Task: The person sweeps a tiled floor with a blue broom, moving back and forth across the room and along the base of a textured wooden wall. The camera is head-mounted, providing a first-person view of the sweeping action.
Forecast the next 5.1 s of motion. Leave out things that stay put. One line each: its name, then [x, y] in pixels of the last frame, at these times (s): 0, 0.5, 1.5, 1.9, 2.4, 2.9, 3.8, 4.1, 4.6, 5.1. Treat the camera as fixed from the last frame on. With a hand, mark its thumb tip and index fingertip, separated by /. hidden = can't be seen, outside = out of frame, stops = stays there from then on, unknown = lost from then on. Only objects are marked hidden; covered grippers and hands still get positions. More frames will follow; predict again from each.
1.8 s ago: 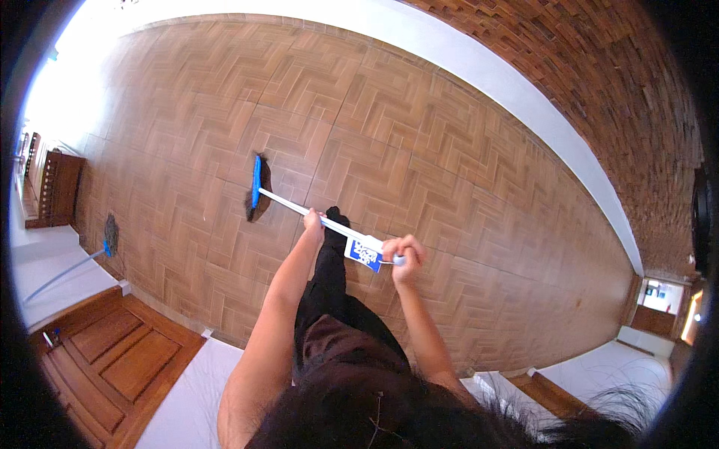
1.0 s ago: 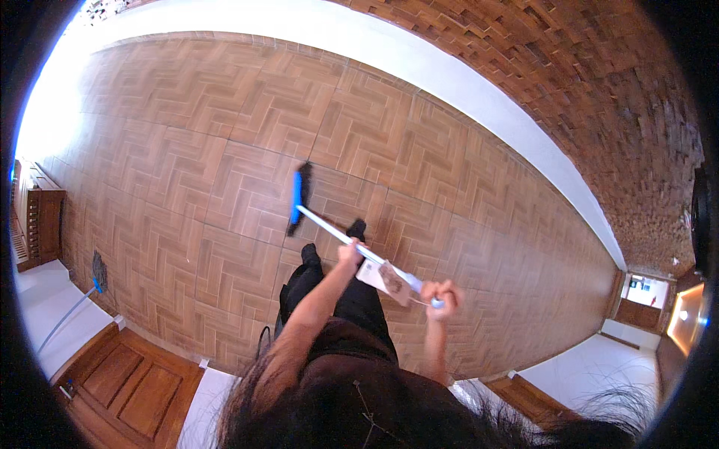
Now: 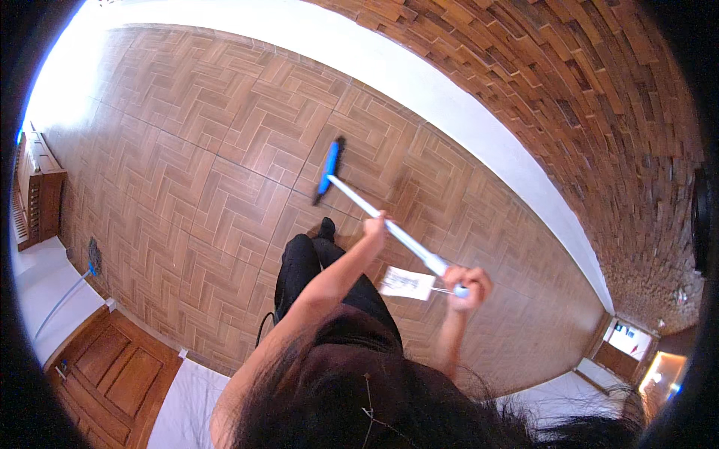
blue broom with white handle: [368, 209] [286, 125] [259, 26] outside [213, 8] [156, 23] [127, 63] [104, 56] [108, 107] [92, 151]
left hand: [381, 211]/[384, 215] [306, 137]/[312, 141] [273, 50]/[278, 54] [333, 7]/[337, 8] [234, 22]/[237, 23] [184, 29]/[188, 26] [161, 70]/[161, 69] [130, 51]/[130, 52] [140, 111]/[141, 109] [117, 135]/[118, 133]
right hand: [469, 279]/[464, 284] [412, 150]/[406, 157] outside outside outside outside [104, 14]/[114, 8] [101, 10]/[106, 6] [73, 59]/[83, 51] [54, 120]/[61, 111]

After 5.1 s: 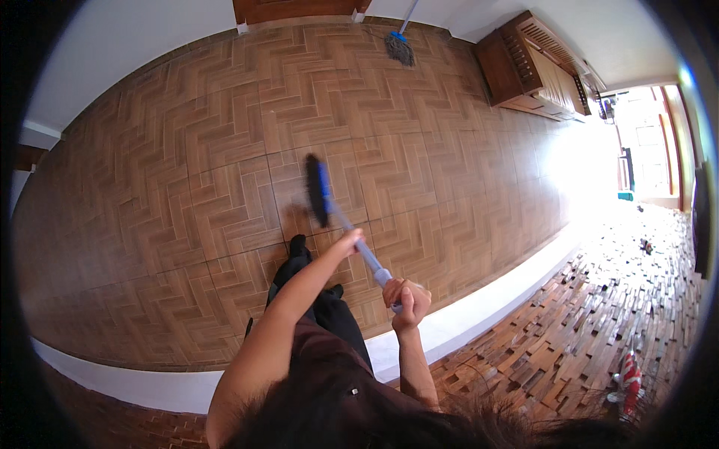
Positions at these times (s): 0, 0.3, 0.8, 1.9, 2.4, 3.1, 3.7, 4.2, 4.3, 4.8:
blue broom with white handle: [349, 228] [379, 202] [250, 184] [356, 56] [224, 65] [338, 11] [292, 3] [406, 18] [416, 10] outside
left hand: [362, 234]/[361, 237] [395, 216]/[396, 222] [270, 191]/[272, 193] [376, 95]/[378, 98] [246, 99]/[248, 101] [361, 48]/[361, 55] [289, 34]/[290, 39] [409, 55]/[409, 57] [417, 49]/[417, 49] [360, 13]/[360, 13]
right hand: [399, 286]/[392, 299] [398, 272]/[395, 282] [361, 186]/[341, 209] [459, 22]/[437, 32] [304, 9]/[277, 28] outside outside outside outside outside

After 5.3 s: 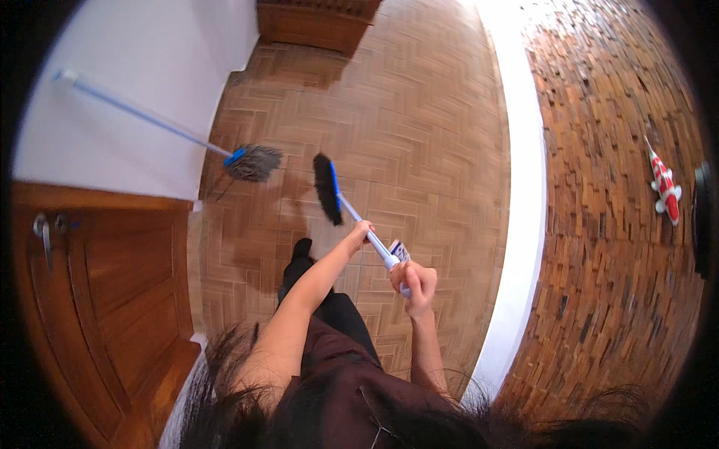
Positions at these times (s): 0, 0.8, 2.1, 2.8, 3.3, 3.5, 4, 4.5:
blue broom with white handle: [358, 220] [400, 323] [491, 293] [520, 264] [521, 265] [520, 228] [547, 253] [549, 273]
left hand: [366, 225]/[367, 229] [381, 335]/[381, 335] [462, 304]/[460, 306] [495, 279]/[494, 280] [491, 282]/[490, 286] [495, 239]/[493, 244] [521, 264]/[519, 266] [526, 281]/[524, 284]
right hand: [409, 268]/[403, 286] [443, 377]/[445, 376] [530, 341]/[524, 343] [561, 330]/[556, 331] [560, 299]/[558, 299] [550, 281]/[546, 281] [579, 309]/[576, 309] [580, 307]/[575, 306]

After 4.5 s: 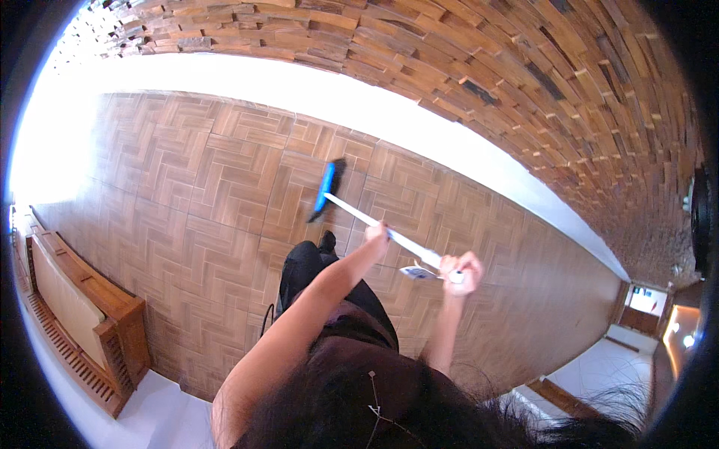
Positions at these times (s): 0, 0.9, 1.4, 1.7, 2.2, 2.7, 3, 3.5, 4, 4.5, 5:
blue broom with white handle: [370, 221] [371, 118] [255, 97] [194, 91] [161, 94] [174, 132] [130, 126] [117, 176] [164, 263] [115, 245] [156, 323]
left hand: [378, 221]/[382, 226] [405, 140]/[411, 142] [290, 110]/[293, 110] [221, 97]/[225, 98] [194, 104]/[195, 100] [211, 131]/[212, 131] [158, 121]/[160, 123] [144, 157]/[145, 155] [195, 237]/[196, 236] [142, 217]/[143, 220] [178, 295]/[179, 294]
right hand: [467, 262]/[456, 268] [480, 71]/[474, 74] [322, 48]/[318, 54] [245, 61]/[243, 67] outside [131, 66]/[141, 66] [124, 92]/[132, 92] [66, 84]/[71, 95] [99, 229]/[114, 224] [88, 247]/[94, 240] [87, 297]/[96, 289]

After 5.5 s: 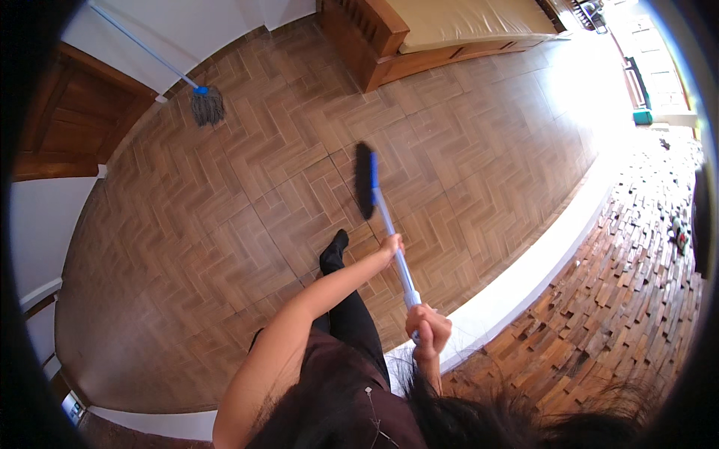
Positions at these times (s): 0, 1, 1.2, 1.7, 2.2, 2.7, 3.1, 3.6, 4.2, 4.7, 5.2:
blue broom with white handle: [391, 230] [258, 130] [330, 131] [286, 70] [306, 78] [436, 92] [437, 85] [496, 116] [423, 177] [460, 170] [423, 289]
left hand: [397, 236]/[396, 240] [283, 155]/[286, 161] [356, 162]/[357, 170] [315, 111]/[317, 118] [304, 109]/[306, 114] [421, 131]/[419, 135] [411, 114]/[406, 121] [459, 138]/[456, 142] [354, 201]/[348, 199] [419, 169]/[415, 167] [362, 276]/[355, 272]
right hand: [417, 319]/[412, 327] [305, 141]/[299, 166] [364, 145]/[348, 174] [331, 50]/[310, 90] [340, 64]/[326, 85] [474, 90]/[458, 101] [499, 115]/[481, 123] [521, 98]/[511, 106] [504, 137]/[465, 124] [423, 181]/[409, 161] [405, 409]/[395, 357]

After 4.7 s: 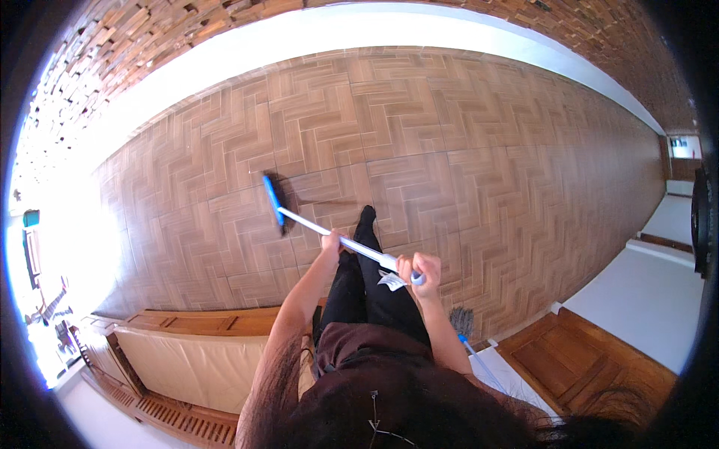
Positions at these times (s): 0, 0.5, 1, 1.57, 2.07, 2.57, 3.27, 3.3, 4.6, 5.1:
blue broom with white handle: [321, 230] [448, 158] [358, 147] [354, 92] [401, 29] [315, 45] outside outside [192, 47] [143, 61]
left hand: [339, 230]/[343, 233] [456, 173]/[461, 180] [362, 163]/[364, 167] [354, 118]/[357, 120] [398, 67]/[398, 70] [322, 77]/[324, 80] [372, 21]/[376, 24] [362, 23]/[366, 25] [217, 62]/[222, 62] [169, 64]/[173, 62]
right hand: [432, 262]/[427, 276] [601, 205]/[576, 220] [459, 151]/[452, 171] [470, 65]/[459, 79] outside/[454, 12] [408, 13]/[400, 23] outside outside outside outside

